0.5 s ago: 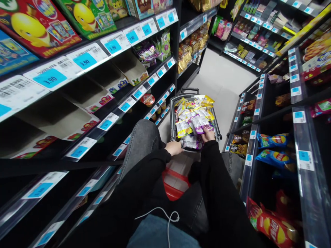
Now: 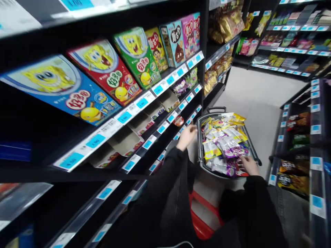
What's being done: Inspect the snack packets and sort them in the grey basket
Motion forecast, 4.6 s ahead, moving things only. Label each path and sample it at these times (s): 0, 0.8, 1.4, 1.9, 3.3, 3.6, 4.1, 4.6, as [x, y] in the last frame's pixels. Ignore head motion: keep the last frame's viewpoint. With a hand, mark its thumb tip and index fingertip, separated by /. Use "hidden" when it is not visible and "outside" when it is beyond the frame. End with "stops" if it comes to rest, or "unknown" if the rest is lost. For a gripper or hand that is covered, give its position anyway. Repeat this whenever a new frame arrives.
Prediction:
purple and white snack packet: hidden [181, 85] [186, 87] [229, 156] [224, 161] [224, 166] [229, 155] [228, 160]
left hand: [197, 130]/[198, 127] [180, 91]/[180, 90] [180, 91]/[183, 88] [218, 148]/[223, 152] [221, 165]/[223, 153] [220, 171]/[224, 158] [218, 158]/[220, 145] [219, 157]/[221, 151]

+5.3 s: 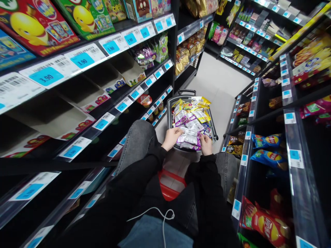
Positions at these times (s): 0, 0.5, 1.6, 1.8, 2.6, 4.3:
purple and white snack packet: [190, 138] [189, 138] [192, 138] [194, 137] [192, 138] [193, 130]
right hand: [201, 135]/[201, 140] [199, 135]/[200, 139] [201, 137]/[205, 137] [202, 137]/[207, 131] [202, 136]/[201, 136] [206, 136]/[205, 136]

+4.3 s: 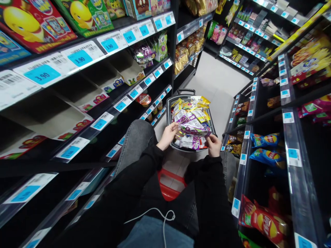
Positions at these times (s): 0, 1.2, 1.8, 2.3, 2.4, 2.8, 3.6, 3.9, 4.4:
purple and white snack packet: [193, 130] [193, 137] [193, 135] [192, 132] [193, 133] [193, 133] [192, 135] stops
left hand: [182, 129]/[180, 128] [183, 131]/[184, 130] [183, 132]/[181, 127] [180, 132]/[181, 131] [180, 132]/[183, 130] [183, 133]/[184, 127] [185, 132]/[182, 130] [187, 136]/[186, 129] [184, 134]/[181, 132]

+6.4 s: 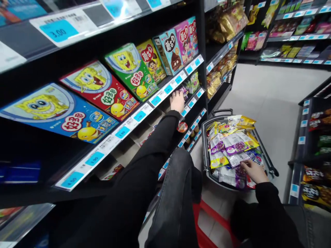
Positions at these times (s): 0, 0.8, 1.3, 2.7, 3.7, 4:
purple and white snack packet: [183, 92] hidden hidden [230, 176] [228, 184] [226, 185]
right hand: [241, 164]/[240, 166] [242, 165]/[242, 165] [241, 164]/[239, 165] [240, 182]/[246, 164] [241, 178]/[245, 183] [239, 179]/[244, 185]

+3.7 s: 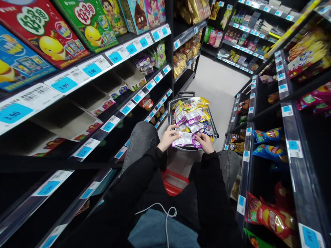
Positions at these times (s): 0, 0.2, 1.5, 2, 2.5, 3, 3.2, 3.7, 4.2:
purple and white snack packet: [187, 140] [185, 141] [186, 144] [188, 147] [190, 146] [190, 140] [187, 141] [190, 138] [197, 135]
left hand: [182, 136]/[179, 138] [181, 136]/[178, 138] [186, 141]/[182, 135] [180, 142]/[186, 137] [182, 144]/[188, 140] [176, 129]/[188, 139] [180, 138]/[184, 134] [183, 136]/[183, 132] [172, 127]/[173, 129]
right hand: [196, 136]/[198, 139] [194, 136]/[197, 140] [193, 142]/[198, 135] [196, 142]/[193, 137] [199, 141]/[196, 141] [200, 138]/[199, 138] [200, 139]/[198, 138] [198, 137]/[200, 133] [200, 137]/[201, 138]

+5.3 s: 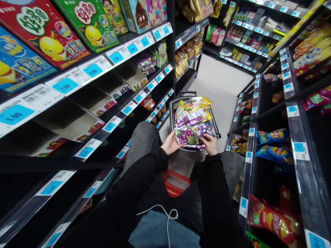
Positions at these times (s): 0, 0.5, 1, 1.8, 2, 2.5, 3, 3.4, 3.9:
purple and white snack packet: [189, 136] [190, 141] [188, 141] [188, 138] [187, 137] [189, 140] stops
left hand: [176, 129]/[182, 131] [183, 144]/[187, 131] [186, 141]/[186, 136] [183, 137]/[184, 136] [185, 138]/[181, 135] [186, 139]/[185, 135] [175, 126]/[179, 135] [183, 142]/[184, 134] [184, 137]/[184, 131]
right hand: [199, 137]/[199, 136] [202, 140]/[198, 139] [195, 142]/[195, 137] [198, 139]/[196, 140] [194, 138]/[198, 139] [191, 141]/[192, 135] [194, 138]/[193, 139] [195, 143]/[192, 143] [197, 140]/[196, 137]

